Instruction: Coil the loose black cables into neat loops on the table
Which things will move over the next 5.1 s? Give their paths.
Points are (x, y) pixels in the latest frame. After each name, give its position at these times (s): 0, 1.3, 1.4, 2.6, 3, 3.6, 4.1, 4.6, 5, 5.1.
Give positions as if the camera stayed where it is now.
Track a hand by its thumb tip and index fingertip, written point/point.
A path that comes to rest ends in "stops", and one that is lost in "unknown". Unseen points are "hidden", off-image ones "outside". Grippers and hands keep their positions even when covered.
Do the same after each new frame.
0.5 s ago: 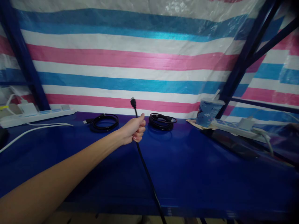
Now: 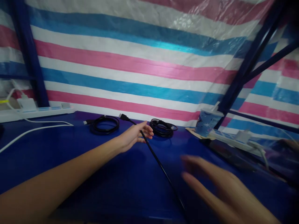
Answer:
black HDMI cable: (158, 162) (149, 150) (151, 145) (137, 128) (140, 128) (146, 119) (145, 119) (148, 115) (140, 114) (140, 115)
left hand: (149, 120)/(152, 131) (142, 122)/(141, 134) (142, 122)/(141, 132) (129, 114)/(130, 124) (131, 123)/(132, 130) (134, 120)/(138, 119) (131, 120)/(135, 121) (123, 120)/(125, 119) (122, 116)/(126, 114) (121, 114)/(125, 112)
right hand: (182, 184)/(182, 162) (132, 135)/(135, 141) (133, 135)/(135, 141) (121, 150)/(126, 151) (126, 148)/(125, 129) (138, 121)/(135, 130) (141, 135)/(141, 116) (152, 128)/(146, 123) (147, 122)/(146, 118) (144, 127)/(145, 123)

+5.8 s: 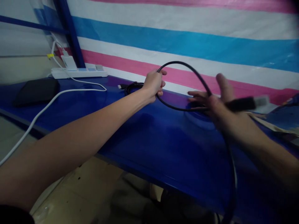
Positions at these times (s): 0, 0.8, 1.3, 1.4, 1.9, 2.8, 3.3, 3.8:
black HDMI cable: (199, 76) (196, 163) (203, 166) (209, 113) (205, 90) (190, 85) (172, 87) (185, 78)
left hand: (162, 73)/(167, 73) (191, 111)/(196, 109) (194, 109)/(199, 107) (198, 112)/(198, 110) (187, 94)/(193, 94) (177, 91)/(176, 90) unknown
right hand: (199, 98)/(215, 74) (188, 123)/(191, 125) (200, 117)/(204, 120) (199, 119)/(199, 119) (214, 96)/(207, 106) (172, 125)/(177, 94) (166, 135)/(162, 100) (173, 109)/(172, 104)

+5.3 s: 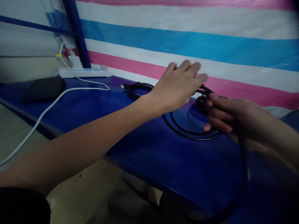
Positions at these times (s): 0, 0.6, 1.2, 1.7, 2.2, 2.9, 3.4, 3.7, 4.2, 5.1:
black HDMI cable: (196, 136) (194, 138) (222, 91) hidden hidden hidden hidden hidden hidden hidden
left hand: (194, 88)/(202, 82) (195, 96)/(210, 76) unknown
right hand: (204, 100)/(207, 108) (217, 86)/(227, 112) (251, 63)/(245, 101) unknown

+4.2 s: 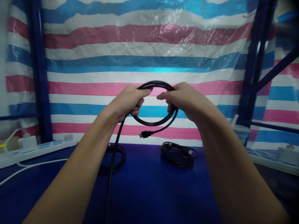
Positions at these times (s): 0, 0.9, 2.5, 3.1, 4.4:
black HDMI cable: (155, 85) (188, 50) (156, 88) (174, 43) (146, 73)
left hand: (156, 93)/(144, 98) (163, 76)/(145, 78) (151, 92)/(156, 97) (160, 72)/(164, 68) (132, 78)/(132, 77)
right hand: (159, 98)/(167, 99) (198, 66)/(206, 66) unknown

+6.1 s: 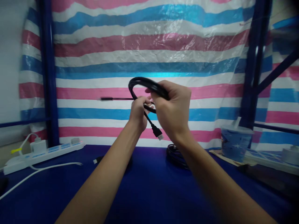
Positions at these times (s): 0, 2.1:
black HDMI cable: (146, 86) (184, 123)
left hand: (149, 99)/(144, 99) (181, 126)/(181, 128)
right hand: (157, 96)/(149, 96) (186, 128)/(187, 128)

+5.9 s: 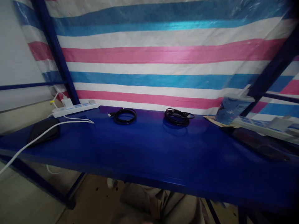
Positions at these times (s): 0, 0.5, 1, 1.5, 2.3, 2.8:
black HDMI cable: hidden hidden (180, 203) (157, 106) (160, 119) (160, 114)

